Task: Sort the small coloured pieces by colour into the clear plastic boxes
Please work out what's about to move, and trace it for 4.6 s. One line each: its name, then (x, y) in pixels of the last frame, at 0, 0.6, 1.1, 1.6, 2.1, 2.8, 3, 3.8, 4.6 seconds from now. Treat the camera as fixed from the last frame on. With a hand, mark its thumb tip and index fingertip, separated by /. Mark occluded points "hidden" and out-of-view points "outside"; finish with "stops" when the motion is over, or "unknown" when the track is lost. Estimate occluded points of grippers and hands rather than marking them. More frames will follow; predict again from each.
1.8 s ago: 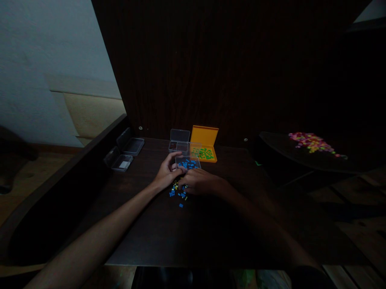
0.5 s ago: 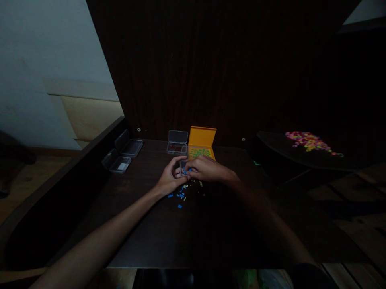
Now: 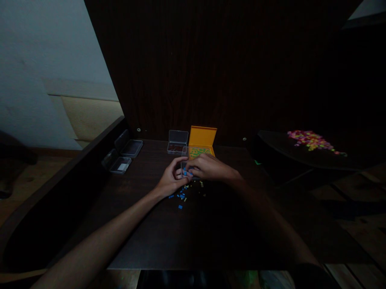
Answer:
left hand: (193, 179)/(188, 160) (185, 172)/(181, 155) (183, 170)/(178, 154) (182, 168)/(177, 154) (183, 169)/(178, 154) (183, 169)/(178, 154) (183, 169)/(178, 154) (188, 174)/(183, 157) (190, 175)/(185, 158)
right hand: (191, 172)/(187, 173) (188, 181)/(186, 182) (185, 189)/(182, 187) (182, 188)/(182, 189) (182, 191)/(181, 192) (183, 189)/(180, 186) (183, 189)/(180, 187) (195, 168)/(195, 164) (194, 168)/(194, 165)

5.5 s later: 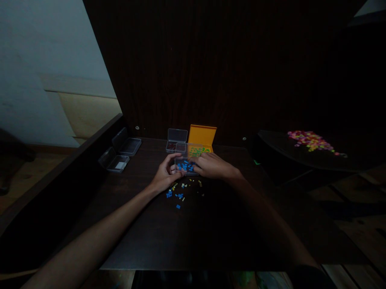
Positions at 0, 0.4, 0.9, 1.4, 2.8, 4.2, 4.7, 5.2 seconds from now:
left hand: (186, 174)/(182, 156) (187, 174)/(183, 157) (186, 173)/(182, 156) (180, 167)/(175, 152) (182, 170)/(178, 154) (182, 170)/(178, 154) (182, 170)/(177, 155) (182, 173)/(178, 156)
right hand: (193, 167)/(191, 164) (193, 167)/(191, 163) (195, 166)/(190, 164) (187, 186)/(186, 188) (193, 163)/(193, 163) (182, 202)/(180, 196) (181, 196)/(180, 193) (189, 168)/(188, 169)

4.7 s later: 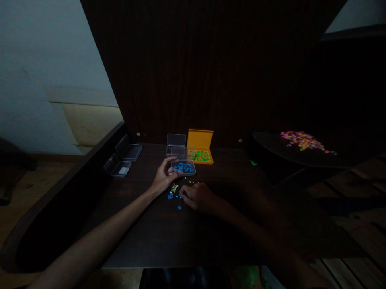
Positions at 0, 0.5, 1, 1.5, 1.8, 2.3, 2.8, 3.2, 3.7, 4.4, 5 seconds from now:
right hand: (182, 198)/(181, 195) (188, 171)/(187, 172) (187, 170)/(186, 172) (192, 171)/(187, 175) (188, 188)/(186, 191) (183, 192)/(184, 194) (188, 182)/(187, 183) (185, 173)/(187, 173) (187, 170)/(187, 169) (180, 199)/(177, 198) (178, 200)/(177, 194)

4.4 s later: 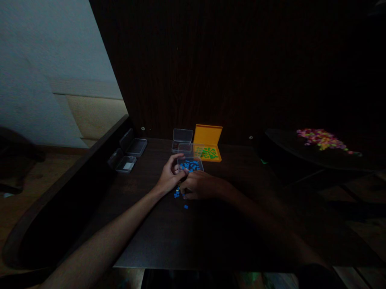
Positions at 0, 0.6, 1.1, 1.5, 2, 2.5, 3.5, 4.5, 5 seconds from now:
right hand: (187, 197)/(184, 196) (185, 198)/(183, 192) (192, 175)/(191, 176) (194, 171)/(192, 170) (195, 170)/(193, 171) (187, 211)/(187, 203) (200, 174)/(200, 175) (182, 195)/(177, 193) (191, 172)/(186, 173)

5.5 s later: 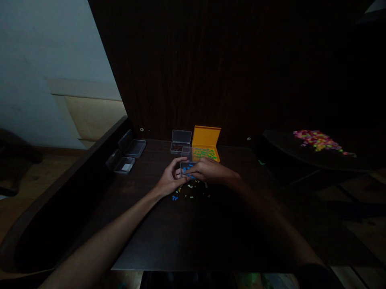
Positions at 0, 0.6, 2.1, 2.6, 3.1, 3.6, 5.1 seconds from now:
left hand: (192, 179)/(187, 160) (192, 180)/(188, 161) (185, 172)/(180, 155) stops
right hand: (190, 175)/(186, 178) (192, 177)/(188, 178) (180, 199)/(176, 196) (179, 200)/(176, 196) (180, 199)/(178, 197) (181, 201)/(181, 200) (187, 206)/(185, 200)

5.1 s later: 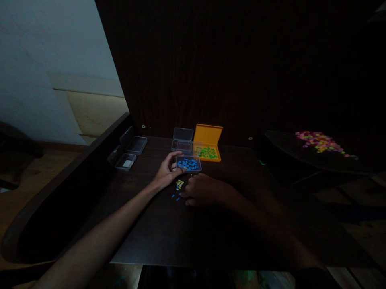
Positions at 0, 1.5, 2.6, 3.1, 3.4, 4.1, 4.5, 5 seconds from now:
clear plastic box of blue pieces: (188, 162) (189, 162) (189, 163) (189, 162) (189, 162) (193, 170) (193, 170) (190, 165)
left hand: (187, 170)/(183, 154) (187, 171)/(182, 154) (187, 170)/(183, 155) (186, 171)/(182, 154) (187, 173)/(183, 154) (196, 185)/(194, 163) (196, 185)/(194, 162) (191, 178)/(188, 158)
right hand: (188, 204)/(185, 198) (182, 195)/(181, 194) (179, 203)/(177, 198) (177, 205)/(176, 196) (187, 189)/(184, 181) (192, 180)/(190, 177) (190, 178)/(189, 175) (191, 175)/(188, 172)

